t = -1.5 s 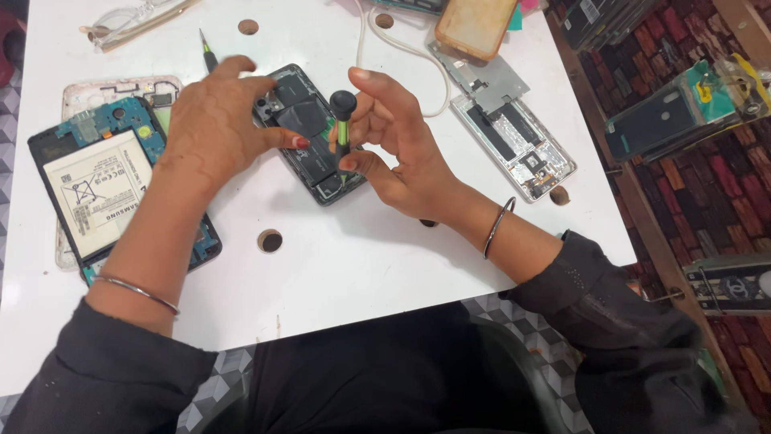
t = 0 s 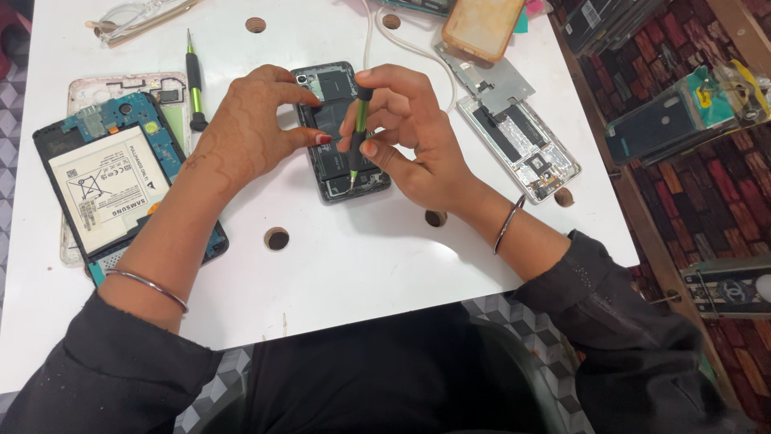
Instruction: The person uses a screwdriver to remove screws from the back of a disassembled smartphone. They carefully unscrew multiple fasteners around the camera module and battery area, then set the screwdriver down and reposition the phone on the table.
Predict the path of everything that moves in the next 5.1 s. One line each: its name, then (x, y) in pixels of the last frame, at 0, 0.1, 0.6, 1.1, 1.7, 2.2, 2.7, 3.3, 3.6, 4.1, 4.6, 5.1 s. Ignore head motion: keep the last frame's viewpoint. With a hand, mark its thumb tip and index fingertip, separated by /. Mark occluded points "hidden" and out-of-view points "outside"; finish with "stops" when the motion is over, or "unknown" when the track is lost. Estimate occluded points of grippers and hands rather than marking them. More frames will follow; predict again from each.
green and black precision screwdriver: (359, 135) (357, 135) (347, 145) (344, 148) (345, 158) (355, 160) (357, 168) (355, 166) (353, 164) (351, 165) (352, 164) (362, 154)
left hand: (323, 143)/(316, 104) (322, 144)/(317, 106) (320, 149)/(326, 118) (315, 203)/(326, 122) (327, 206)/(327, 134) (330, 201)/(337, 133) (331, 212)/(366, 150) (342, 216)/(348, 182) (345, 215)/(370, 140) (346, 211)/(341, 189) (348, 210)/(367, 117) (347, 217)/(369, 117)
right hand: (362, 148)/(369, 88) (364, 148)/(368, 90) (345, 177)/(354, 98) (352, 169)/(353, 111) (352, 174)/(348, 123) (359, 176)/(360, 129) (369, 173)/(365, 144) (359, 175)/(362, 137) (361, 173)/(359, 137) (357, 175)/(355, 136) (347, 187)/(356, 137) (362, 165)/(379, 111)

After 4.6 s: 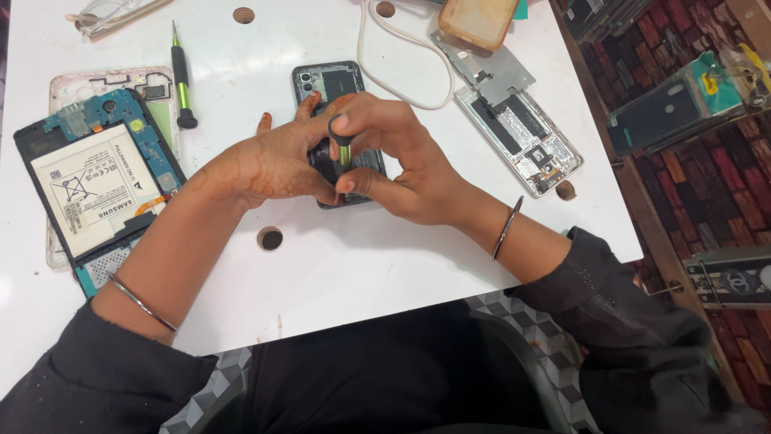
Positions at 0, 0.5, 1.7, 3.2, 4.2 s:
green and black precision screwdriver: (343, 162) (354, 151) (350, 145) (400, 79) (393, 110)
green and black precision screwdriver: (181, 74) (181, 74) (181, 74) (195, 74) (334, 80)
left hand: (342, 209)/(360, 110) (340, 215)/(362, 110) (342, 197)/(362, 135) (217, 111)/(205, 64) (289, 84)/(311, 60)
right hand: (339, 186)/(346, 134) (355, 163)/(371, 105) (355, 163)/(359, 94) (387, 86)/(421, 2) (386, 61)/(399, 29)

